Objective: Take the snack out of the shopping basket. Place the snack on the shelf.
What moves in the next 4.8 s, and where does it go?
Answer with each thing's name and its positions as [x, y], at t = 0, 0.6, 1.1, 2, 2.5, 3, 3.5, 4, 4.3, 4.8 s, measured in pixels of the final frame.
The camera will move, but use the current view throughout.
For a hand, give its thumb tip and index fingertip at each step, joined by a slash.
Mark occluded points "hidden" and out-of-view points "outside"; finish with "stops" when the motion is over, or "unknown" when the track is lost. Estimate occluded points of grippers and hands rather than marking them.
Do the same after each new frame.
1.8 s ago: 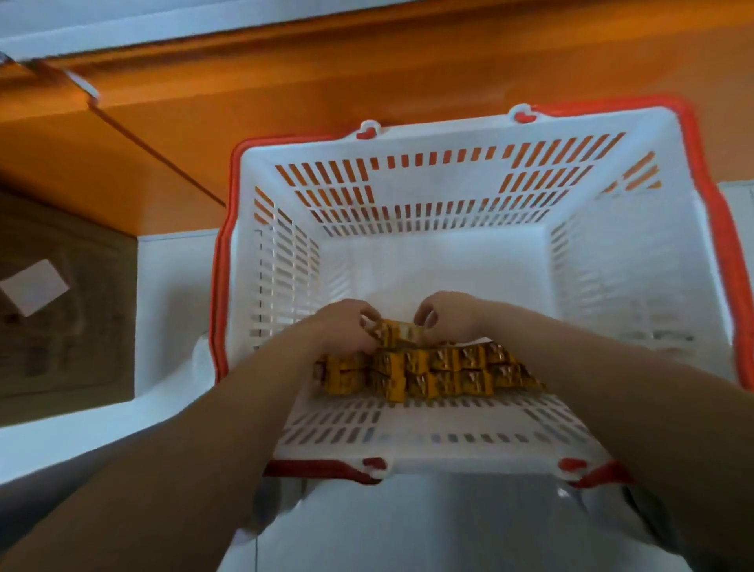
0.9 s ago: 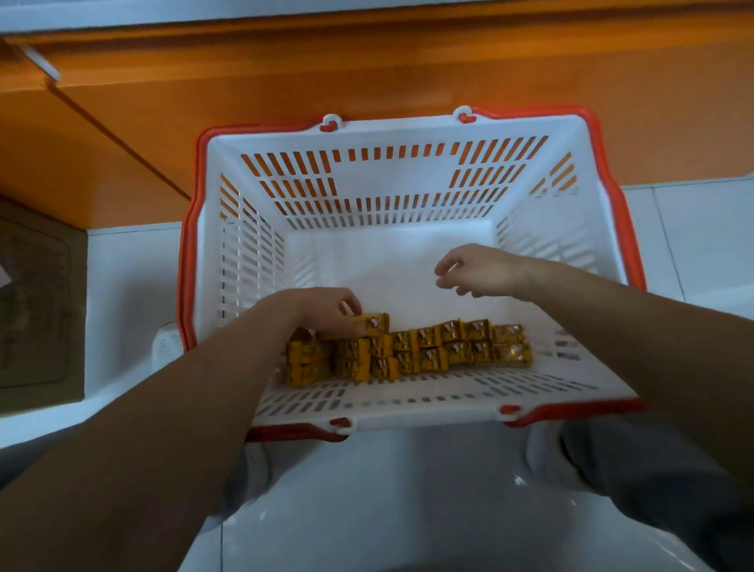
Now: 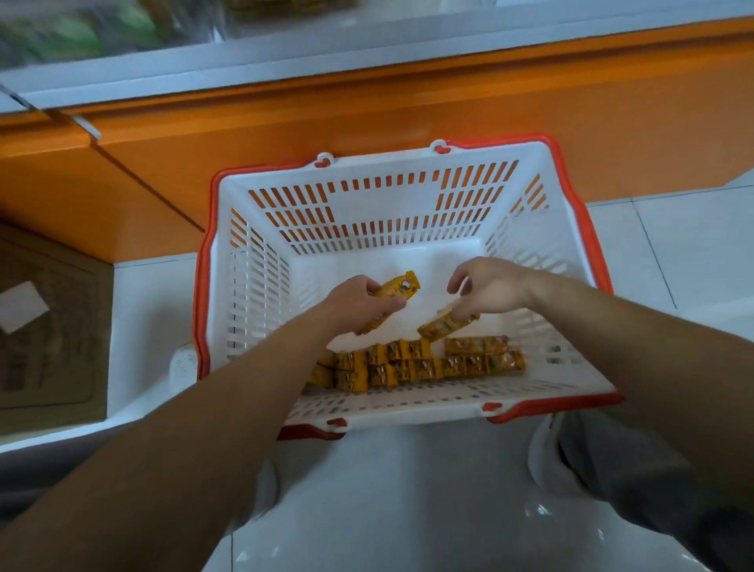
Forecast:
yellow snack packets: [392, 295] outside outside outside outside outside outside outside outside outside
yellow snack packet: [448, 322] outside outside outside outside outside outside hidden hidden hidden
right hand: [445, 313]/[445, 291] outside outside outside outside outside outside outside outside outside

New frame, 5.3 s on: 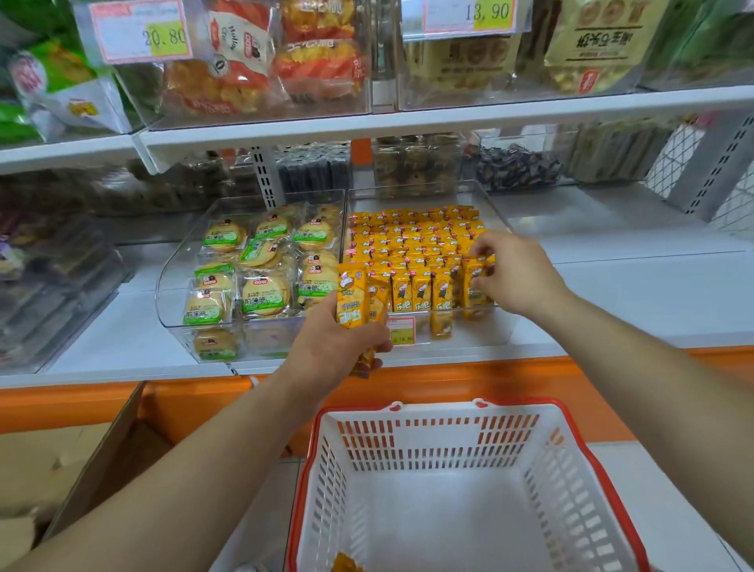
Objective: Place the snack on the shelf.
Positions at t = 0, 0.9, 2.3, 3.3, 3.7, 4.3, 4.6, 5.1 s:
yellow snack packets: [360, 307] [393, 317] [394, 318] [414, 323] [436, 315] [539, 264] [525, 262] [493, 281]
yellow snack packet: hidden [423, 322] [497, 277] hidden hidden hidden hidden hidden
left hand: [387, 328]/[377, 311] [423, 341]/[420, 318] [416, 329]/[409, 319] [429, 345]/[432, 314] [441, 308]/[425, 303] [491, 263]/[488, 253] [491, 288]/[481, 254] [476, 283]/[461, 260]
right hand: [473, 283]/[471, 257] [410, 303]/[403, 287] [493, 281]/[492, 248] [462, 280]/[445, 258] [449, 340]/[454, 339] [558, 235]/[558, 220] [534, 247]/[527, 230] [494, 267]/[484, 258]

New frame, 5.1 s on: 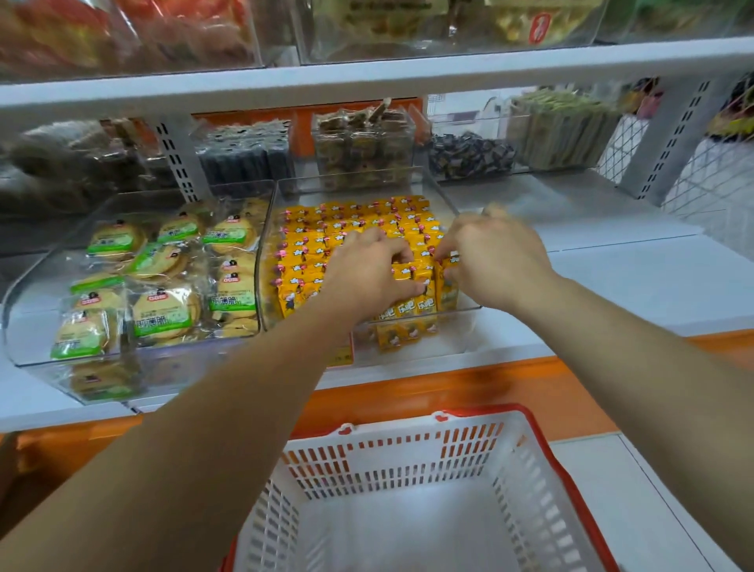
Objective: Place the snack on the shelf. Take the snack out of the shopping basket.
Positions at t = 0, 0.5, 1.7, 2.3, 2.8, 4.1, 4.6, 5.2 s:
yellow snack packets: hidden hidden hidden outside outside [378, 448] [348, 430] [307, 426]
yellow snack packet: hidden hidden hidden outside outside [498, 541] outside [430, 438]
left hand: [426, 284]/[409, 258] [410, 318]/[408, 236] outside outside outside [396, 401]/[402, 434] [393, 379]/[382, 384] [335, 379]/[346, 386]
right hand: [446, 265]/[434, 255] [434, 280]/[427, 241] outside/[464, 571] outside outside [433, 469]/[437, 494] [377, 480]/[402, 514] [404, 398]/[380, 385]

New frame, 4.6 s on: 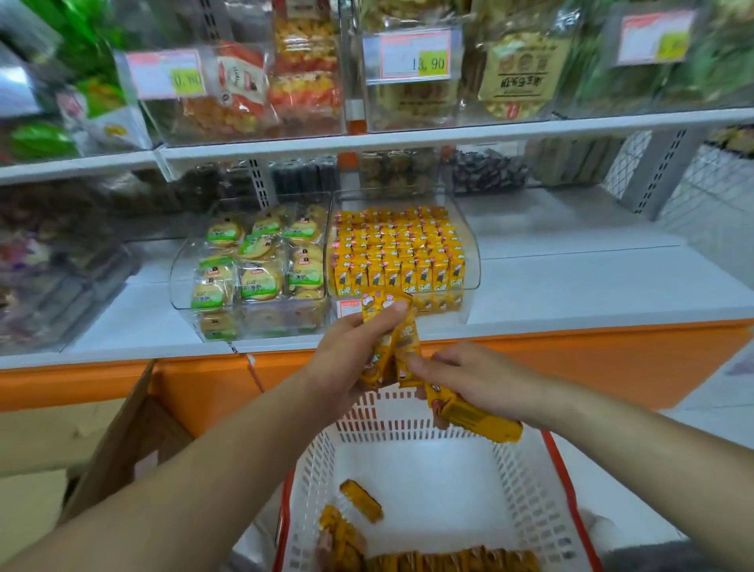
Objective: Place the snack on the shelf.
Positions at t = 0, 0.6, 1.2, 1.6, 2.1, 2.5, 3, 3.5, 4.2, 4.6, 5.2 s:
yellow snack packets: [386, 340] [362, 342] [298, 299] [268, 302] [293, 302] [320, 308] [276, 305] [273, 304] [316, 308] [309, 304] [300, 293]
yellow snack packet: [474, 415] [432, 352] [380, 254] [342, 275] hidden hidden hidden hidden hidden hidden hidden
yellow snack packet: hidden hidden hidden hidden hidden [355, 320] [345, 257] [334, 283] hidden hidden hidden
left hand: [413, 309]/[406, 324] [380, 313]/[384, 327] [308, 265]/[296, 271] [275, 268]/[276, 275] [301, 268]/[299, 282] [337, 274]/[343, 291] [290, 271]/[301, 294] [287, 274]/[295, 292] [336, 276]/[333, 303] [334, 288]/[332, 295] [313, 304]/[314, 285]
right hand: [402, 357]/[414, 390] [419, 331]/[405, 324] [377, 255]/[394, 231] [335, 287]/[343, 264] [326, 293]/[322, 276] [343, 326]/[350, 268] [348, 261]/[355, 229] [333, 275]/[333, 275] [315, 319]/[314, 270] [363, 295]/[372, 275] [366, 270]/[377, 238]

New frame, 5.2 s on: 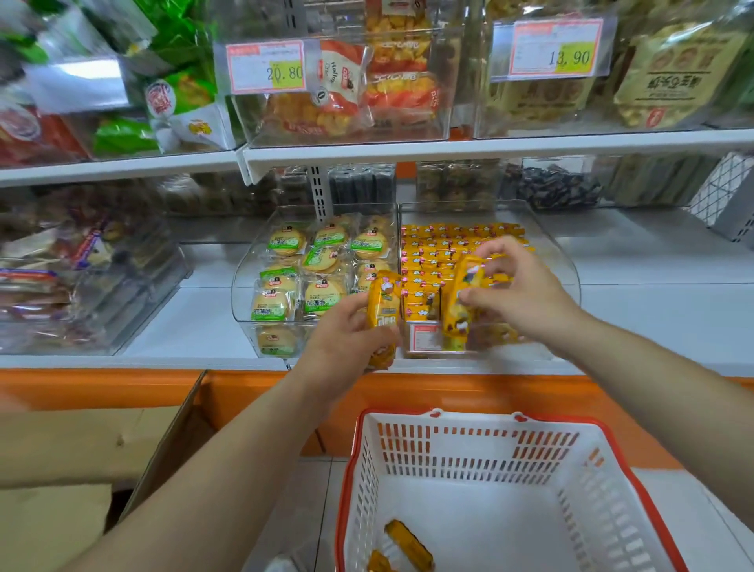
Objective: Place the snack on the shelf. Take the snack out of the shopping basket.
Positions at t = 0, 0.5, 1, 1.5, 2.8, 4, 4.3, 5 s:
yellow snack packets: [383, 316] [374, 321] [431, 330] [456, 331] [437, 307] [437, 300] [437, 296] hidden
yellow snack packet: [461, 302] [442, 310] hidden hidden hidden hidden hidden hidden
left hand: [397, 330]/[399, 308] [388, 326]/[384, 306] [439, 339]/[444, 318] [461, 331]/[451, 317] [436, 306]/[436, 285] [432, 300]/[435, 286] [436, 304]/[436, 287] [420, 334]/[417, 329]
right hand: [455, 294]/[472, 258] [429, 309]/[430, 298] [440, 306]/[428, 283] [453, 309]/[447, 281] [455, 295]/[443, 287] [436, 293]/[437, 296] [441, 270]/[446, 274] [439, 303]/[436, 287]

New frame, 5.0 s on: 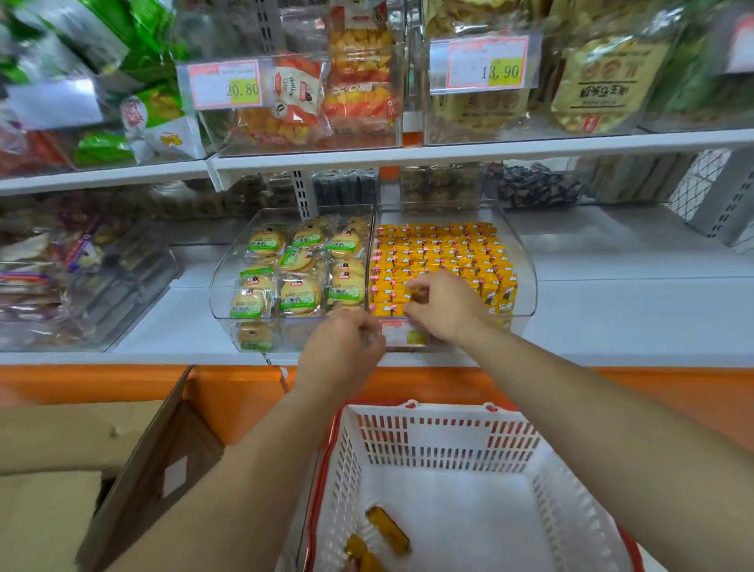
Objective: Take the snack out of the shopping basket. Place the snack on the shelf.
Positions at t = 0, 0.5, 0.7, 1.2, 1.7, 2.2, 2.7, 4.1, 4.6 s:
yellow snack packets: [388, 530] [388, 530] [388, 530] [416, 563] outside outside [420, 503] [402, 343] [397, 345]
yellow snack packets: hidden hidden outside outside [482, 570] [480, 570] [478, 499] [482, 323] [466, 327]
left hand: [382, 333]/[381, 328] [405, 517]/[396, 490] [393, 545]/[395, 514] outside/[415, 552] outside outside [437, 511]/[423, 497] [443, 351]/[393, 316] [443, 359]/[387, 317]
right hand: [404, 303]/[403, 288] [456, 523]/[459, 511] outside/[458, 571] outside [479, 553]/[487, 571] [478, 556]/[484, 569] [483, 488]/[473, 496] [451, 344]/[450, 321] [458, 305]/[462, 307]

